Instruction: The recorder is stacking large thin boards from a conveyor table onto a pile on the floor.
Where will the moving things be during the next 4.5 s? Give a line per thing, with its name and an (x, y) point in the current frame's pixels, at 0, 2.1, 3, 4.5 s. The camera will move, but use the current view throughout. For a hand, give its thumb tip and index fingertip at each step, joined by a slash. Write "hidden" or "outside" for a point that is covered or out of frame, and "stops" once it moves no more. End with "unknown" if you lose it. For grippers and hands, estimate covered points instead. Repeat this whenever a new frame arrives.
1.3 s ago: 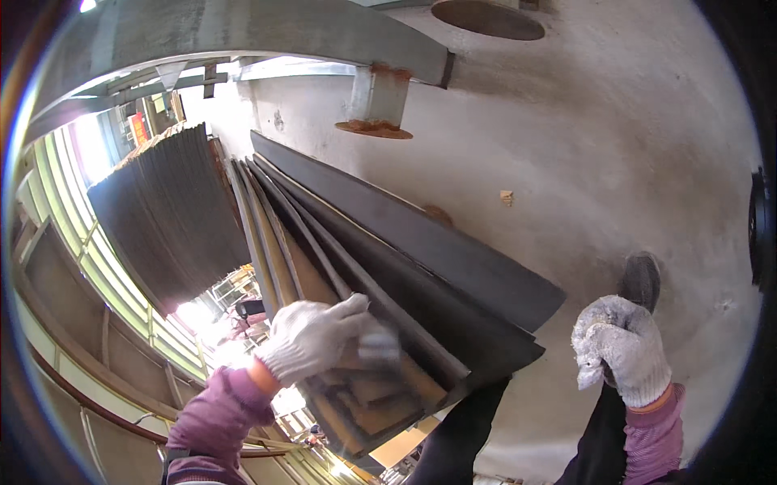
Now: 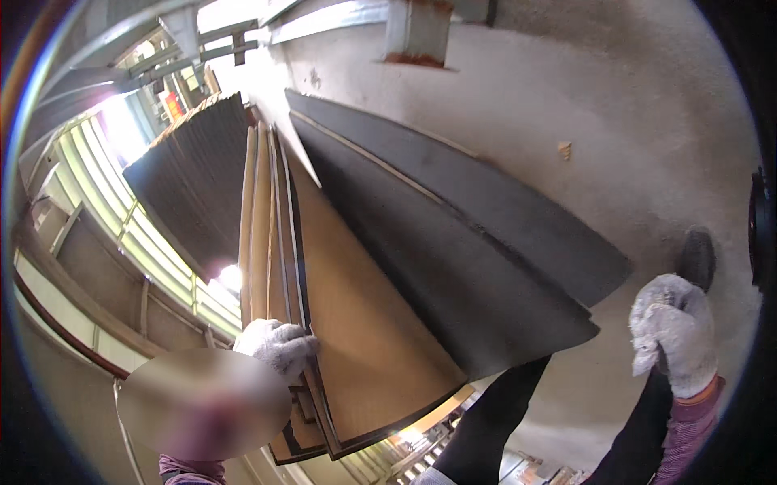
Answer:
stack of black and tan boards: (340, 303) (477, 187) stops
large black and tan board: hidden (416, 380) (416, 380) (397, 392)
left hand: (302, 357)/(314, 349) (371, 472)/(378, 461) (493, 478)/(495, 476) (383, 438)/(383, 435)
right hand: (648, 314)/(643, 313) (238, 388)/(240, 393) (357, 375)/(355, 376) (428, 417)/(424, 410)

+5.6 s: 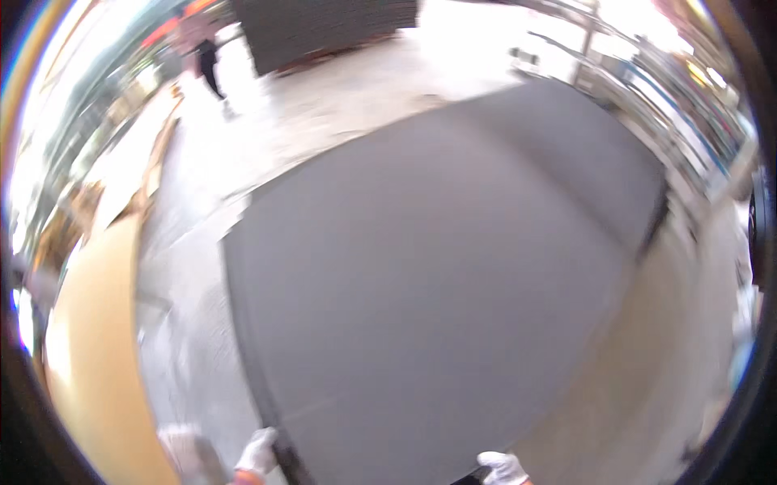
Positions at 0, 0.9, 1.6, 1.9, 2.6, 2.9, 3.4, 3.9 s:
large black and tan board: (419, 303) (505, 196) (505, 196) hidden hidden hidden hidden hidden
large black and tan board: (100, 358) (140, 392) (87, 401) (711, 271) (403, 323) (410, 259) (354, 287) (132, 426)
large black and tan board: hidden hidden hidden hidden (71, 385) (71, 385) (71, 385) (108, 425)
left hand: (270, 434)/(274, 432) outside unknown
right hand: (479, 463)/(474, 458) (531, 335)/(533, 348) outside/(401, 470) (448, 481)/(448, 462) (552, 373)/(546, 368) (545, 342)/(541, 340) (511, 375)/(512, 380) (551, 293)/(553, 301)

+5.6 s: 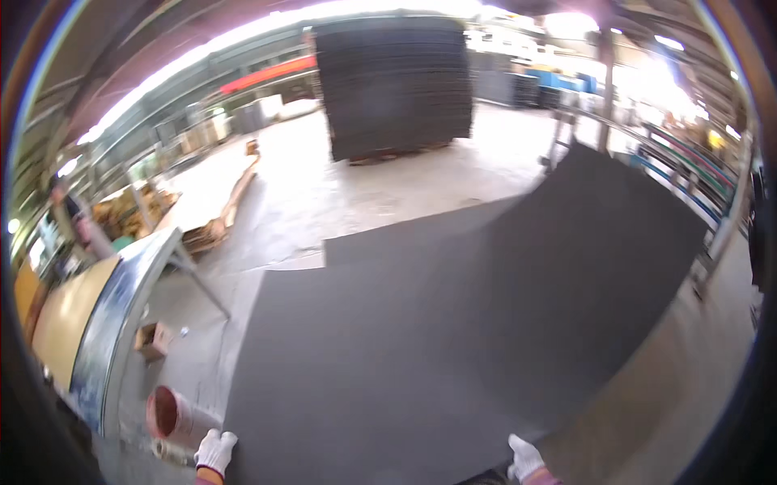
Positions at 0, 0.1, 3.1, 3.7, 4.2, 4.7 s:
large black and tan board: (443, 339) (437, 331) (652, 280) hidden hidden hidden
large black and tan board: (67, 321) (67, 321) (534, 166) (466, 308) (391, 267) (492, 288)
left hand: (233, 434)/(223, 436) (237, 438)/(231, 443) (553, 366)/(555, 332) (238, 387)/(232, 388) (358, 385)/(354, 393) (325, 468)/(326, 478)
right hand: (515, 431)/(511, 439) (519, 435)/(507, 443) (490, 419)/(496, 395) (505, 411)/(497, 411) (529, 373)/(529, 378) (365, 293)/(365, 292)

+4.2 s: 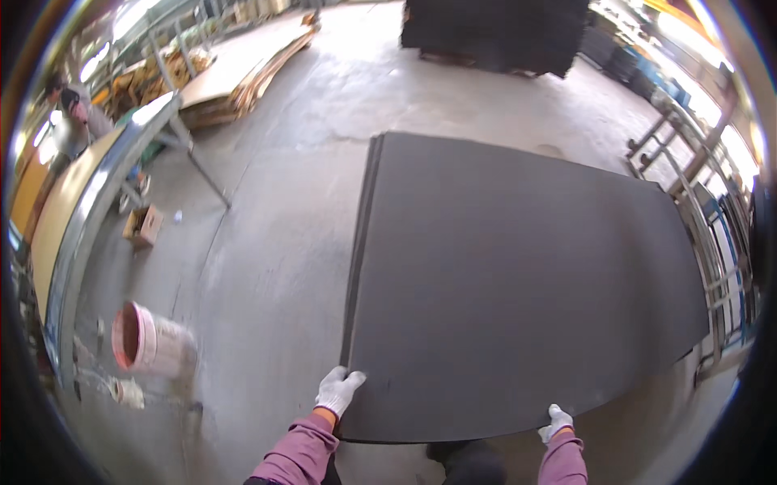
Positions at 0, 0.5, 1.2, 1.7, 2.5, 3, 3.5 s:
large black and tan board: (516, 285) (538, 261) (538, 261) (538, 261) (538, 261) hidden hidden
large black and tan board: (63, 218) (63, 218) (63, 218) (141, 273) (155, 235) (661, 221) (494, 312)
left hand: (360, 375)/(350, 378) (292, 447)/(291, 453) outside (97, 415)/(105, 406) unknown
right hand: (553, 404)/(547, 407) (414, 256)/(413, 251) (321, 282)/(318, 273) (425, 448)/(431, 428) (485, 463)/(482, 441) outside/(450, 473) (471, 480)/(458, 471)

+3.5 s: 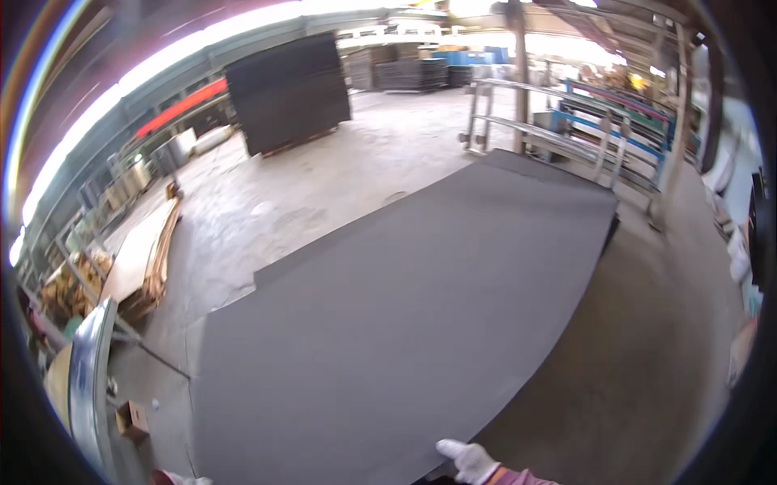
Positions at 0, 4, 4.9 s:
large black and tan board: hidden (407, 350) (393, 318)
left hand: (208, 482)/(207, 483) outside outside
right hand: (441, 443)/(432, 444) (528, 405)/(525, 410) (533, 457)/(532, 452)

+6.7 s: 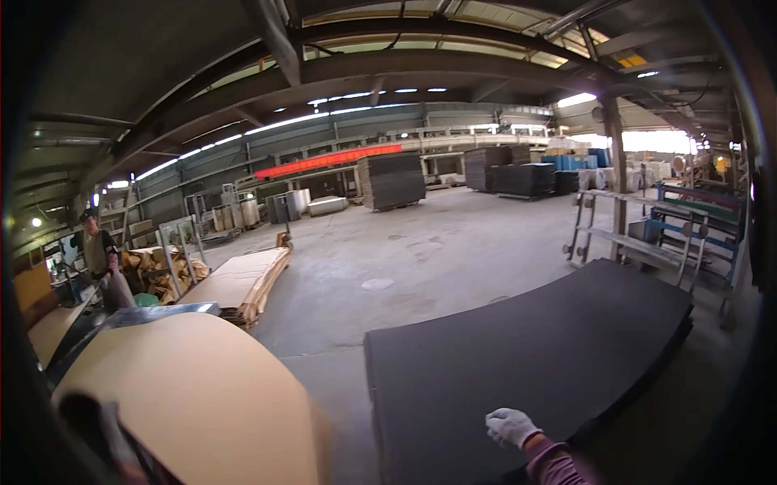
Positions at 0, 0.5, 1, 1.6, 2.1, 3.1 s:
large black and tan board: (194, 400) (577, 263) (504, 403) (471, 378) (434, 407) (434, 407)
large black and tan board: hidden hidden (138, 339) (138, 339) (149, 369) (175, 425)
left hand: (121, 398)/(120, 387) (461, 451)/(450, 437) outside outside outside unknown
right hand: (490, 421)/(487, 422) (574, 435)/(565, 440) (560, 482)/outside (536, 449)/(538, 454) outside (593, 444)/(596, 444)

